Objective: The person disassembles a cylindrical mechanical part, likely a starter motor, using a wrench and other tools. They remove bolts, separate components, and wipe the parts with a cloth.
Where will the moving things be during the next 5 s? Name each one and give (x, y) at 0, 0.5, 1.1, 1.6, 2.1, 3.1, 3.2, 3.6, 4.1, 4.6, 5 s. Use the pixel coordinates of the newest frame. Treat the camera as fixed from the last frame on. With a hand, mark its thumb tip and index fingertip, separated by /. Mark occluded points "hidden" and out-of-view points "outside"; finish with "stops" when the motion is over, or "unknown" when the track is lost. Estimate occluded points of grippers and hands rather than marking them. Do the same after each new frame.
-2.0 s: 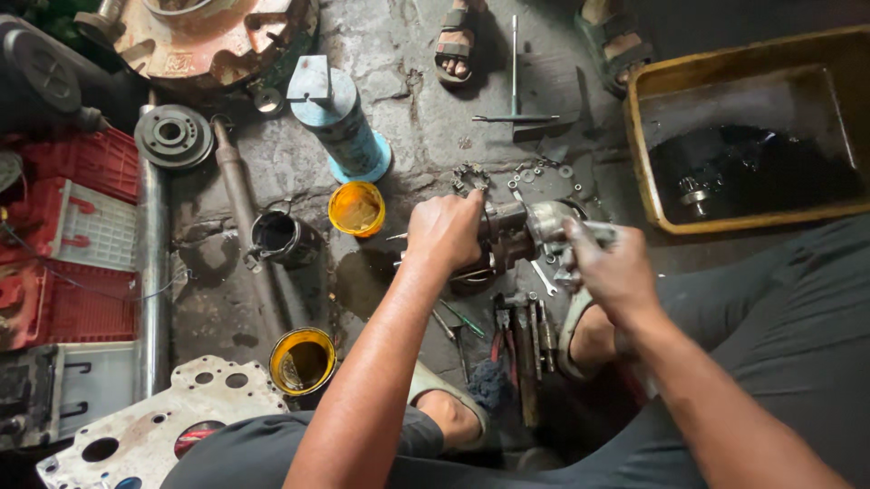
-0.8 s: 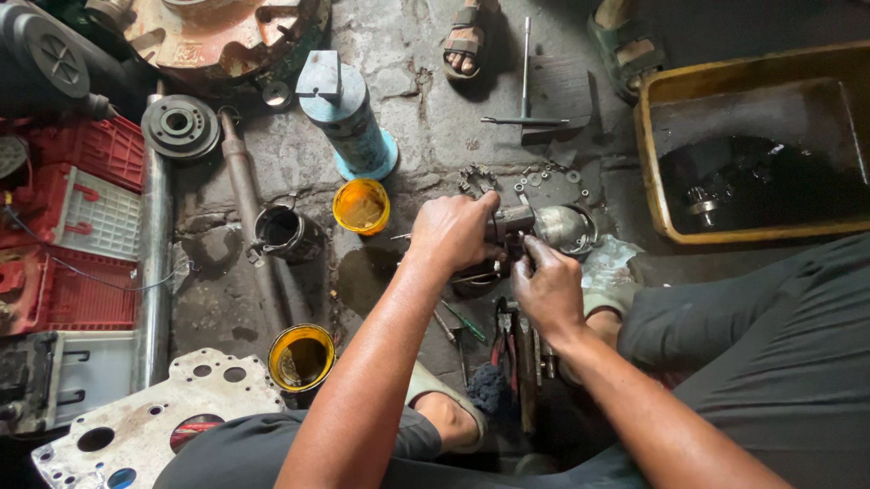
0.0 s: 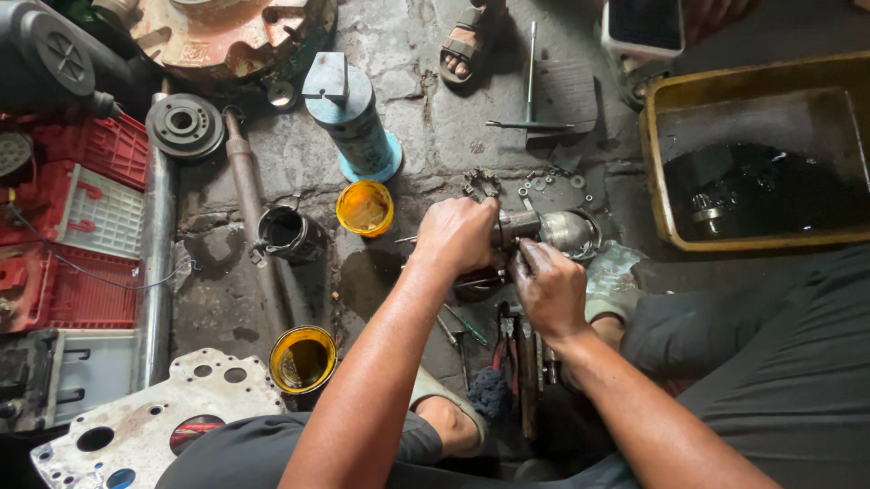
small steel socket wrench: (522, 255) (519, 256) (534, 247) (546, 240) (551, 246) (551, 244) (550, 245) (551, 245) (543, 239) (550, 246) (541, 247)
left hand: (493, 251)/(481, 221) (496, 255)/(479, 225) (502, 257)/(480, 225) (504, 265)/(480, 237) (505, 260)/(483, 235) (499, 254)/(484, 236) (501, 255)/(484, 236) (504, 266)/(484, 232) (505, 263)/(479, 221) (507, 261)/(480, 224) (493, 240)/(482, 218)
right hand: (516, 258)/(520, 239) (513, 257)/(515, 239) (534, 245)/(535, 249) (519, 241)/(530, 246) (520, 242)/(533, 252) (520, 239)/(531, 251) (520, 240)/(530, 252) (518, 244)/(529, 251) (512, 236)/(525, 245) (514, 241)/(523, 249) (515, 236)/(511, 252)

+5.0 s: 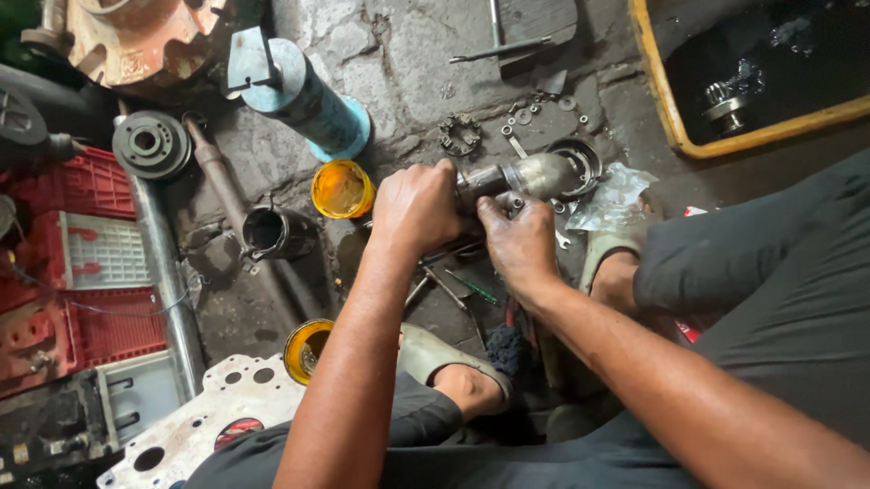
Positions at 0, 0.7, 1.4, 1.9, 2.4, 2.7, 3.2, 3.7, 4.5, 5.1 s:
starter motor: (470, 192) (472, 206) (477, 210) (478, 210) (476, 207) (476, 206) (477, 208) (479, 215) (465, 215) (466, 215)
small steel socket wrench: (514, 206) (501, 218) hidden hidden (500, 224) (498, 226) (501, 223) (511, 202) (534, 193) (517, 170)
left hand: (459, 210)/(441, 188) (468, 229)/(443, 207) (455, 218)/(448, 209) (458, 214)/(450, 206) (466, 223)/(449, 206) (466, 225)/(447, 206) (458, 218)/(449, 206) (460, 220)/(448, 205) (457, 240)/(436, 201) (433, 227)/(438, 206)
right hand: (481, 201)/(482, 218) (496, 224)/(499, 207) (493, 231)/(490, 215) (509, 212)/(521, 217) (492, 224)/(497, 216) (493, 227)/(491, 208) (494, 224)/(498, 221) (512, 213)/(524, 204) (501, 200)/(509, 211) (535, 146)/(517, 141)

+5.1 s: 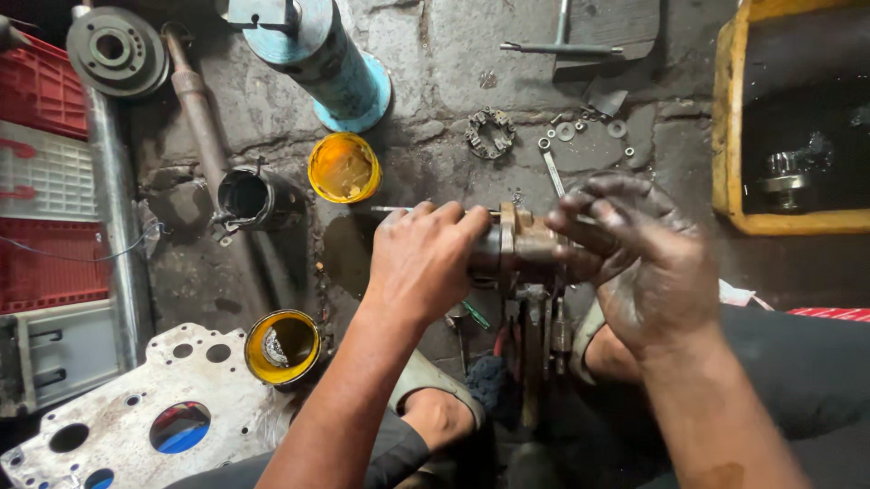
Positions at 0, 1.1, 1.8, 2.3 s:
starter motor: (500, 247) (487, 239) (486, 212) (488, 248)
small steel socket wrench: (585, 221) hidden (569, 155) (555, 249)
left hand: (458, 251)/(470, 229) (410, 267)/(436, 223) (466, 227)/(436, 213) (449, 224)/(452, 217)
right hand: (618, 201)/(595, 185) (486, 225)/(467, 233) (512, 226)/(496, 236) (571, 217)/(561, 237)

